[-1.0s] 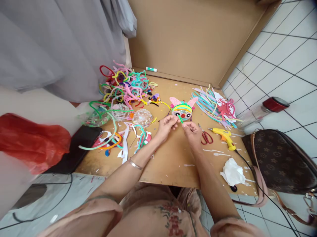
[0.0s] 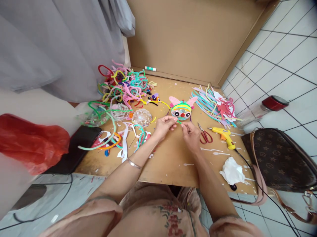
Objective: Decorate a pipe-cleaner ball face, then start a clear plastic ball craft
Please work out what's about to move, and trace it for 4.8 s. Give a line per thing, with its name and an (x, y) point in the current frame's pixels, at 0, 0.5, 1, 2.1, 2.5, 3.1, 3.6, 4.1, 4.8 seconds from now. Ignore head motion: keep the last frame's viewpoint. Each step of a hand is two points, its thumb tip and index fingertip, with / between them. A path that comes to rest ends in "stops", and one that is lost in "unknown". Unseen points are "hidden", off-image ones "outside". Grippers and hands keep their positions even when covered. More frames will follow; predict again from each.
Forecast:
short green pipe cleaner: (179, 122) (180, 122) (180, 118) (182, 123) (184, 121) (186, 124) (187, 125) (190, 126) (184, 121)
left hand: (180, 118)/(176, 121) (180, 118)/(176, 120) (175, 112)/(171, 115) (179, 122)/(179, 121) (180, 122)/(177, 127) (185, 124)/(181, 129) (185, 123)/(181, 131) (188, 128)/(180, 133) (179, 119)/(174, 125)
right hand: (182, 125)/(180, 128) (183, 124)/(183, 128) (185, 123)/(187, 122) (185, 124)/(186, 127) (190, 120)/(188, 121) (190, 121)/(191, 126) (194, 119)/(194, 124) (195, 120)/(196, 125) (192, 120)/(192, 124)

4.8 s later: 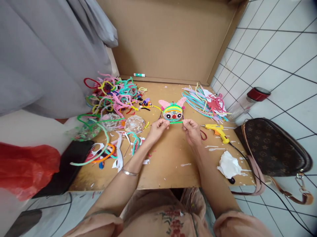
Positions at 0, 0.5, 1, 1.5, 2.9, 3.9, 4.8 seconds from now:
short green pipe cleaner: (176, 122) (177, 123) (177, 121) (177, 121) (175, 120) (174, 111) (173, 112)
left hand: (170, 121)/(167, 127) (173, 123)/(170, 127) (173, 125)/(169, 123) (172, 124)/(168, 125) (168, 121)/(167, 122) (166, 113)/(165, 114) (166, 113)/(165, 114)
right hand: (183, 120)/(184, 124) (184, 119)/(184, 122) (185, 118)/(184, 120) (186, 119)/(185, 121) (182, 121)/(183, 123) (179, 110)/(181, 113) (178, 111)/(182, 114)

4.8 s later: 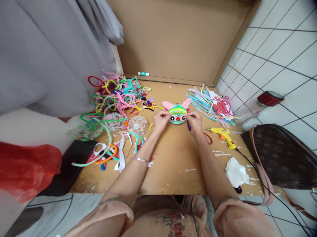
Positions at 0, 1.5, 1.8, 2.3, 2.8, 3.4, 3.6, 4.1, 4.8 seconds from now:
short green pipe cleaner: (178, 115) (178, 113) (173, 120) (169, 120) (171, 127) (176, 130) (176, 131) (175, 132) (165, 123)
red-handled scissors: (208, 138) (208, 138) (208, 138) (201, 136) (193, 142) (187, 145) (189, 145) (189, 147) (183, 155)
right hand: (184, 113)/(188, 117) (187, 115)/(189, 117) (186, 122)/(187, 124) (198, 136)/(196, 134) (188, 142)/(190, 135) (183, 145)/(183, 142) (183, 145)/(184, 141) (182, 145)/(185, 140) (184, 163)/(180, 154)

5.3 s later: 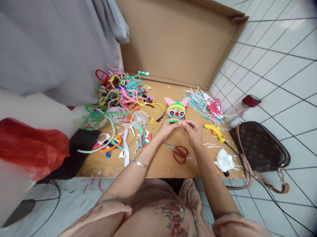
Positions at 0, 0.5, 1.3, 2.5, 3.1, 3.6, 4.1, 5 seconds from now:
short green pipe cleaner: (174, 121) (174, 117) (182, 116) (184, 118) (186, 120) (187, 120) stops
left hand: (184, 124)/(181, 123) (179, 117)/(176, 118) (181, 118)/(178, 120) (180, 120)/(177, 122) (182, 123)/(180, 124) (178, 120)/(176, 123) (181, 127)/(182, 128) (187, 126)/(182, 125)
right hand: (182, 121)/(182, 122) (182, 114)/(183, 118) (190, 114)/(190, 119) (190, 114)/(190, 118) (192, 115)/(192, 119) (195, 114)/(194, 119) (190, 116)/(189, 120) (192, 116)/(192, 120)

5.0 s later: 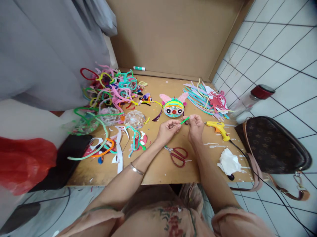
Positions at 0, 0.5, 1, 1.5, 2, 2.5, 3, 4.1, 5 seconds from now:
short green pipe cleaner: (185, 121) (185, 122) (182, 120) (178, 120) (177, 120) (178, 120) (179, 120) (173, 116) (176, 106)
left hand: (184, 125)/(180, 125) (184, 127)/(181, 125) (177, 122)/(176, 121) (177, 121)/(172, 116) (176, 123)/(171, 117) (176, 122)/(172, 117) (176, 117)/(173, 118) (163, 109)/(160, 112) (169, 108)/(169, 110)
right hand: (190, 114)/(191, 118) (191, 114)/(192, 118) (190, 115)/(187, 114) (178, 120)/(176, 123) (178, 120)/(176, 122) (179, 121)/(177, 124) (179, 118)/(178, 122) (181, 118)/(181, 123) (184, 108)/(184, 110)

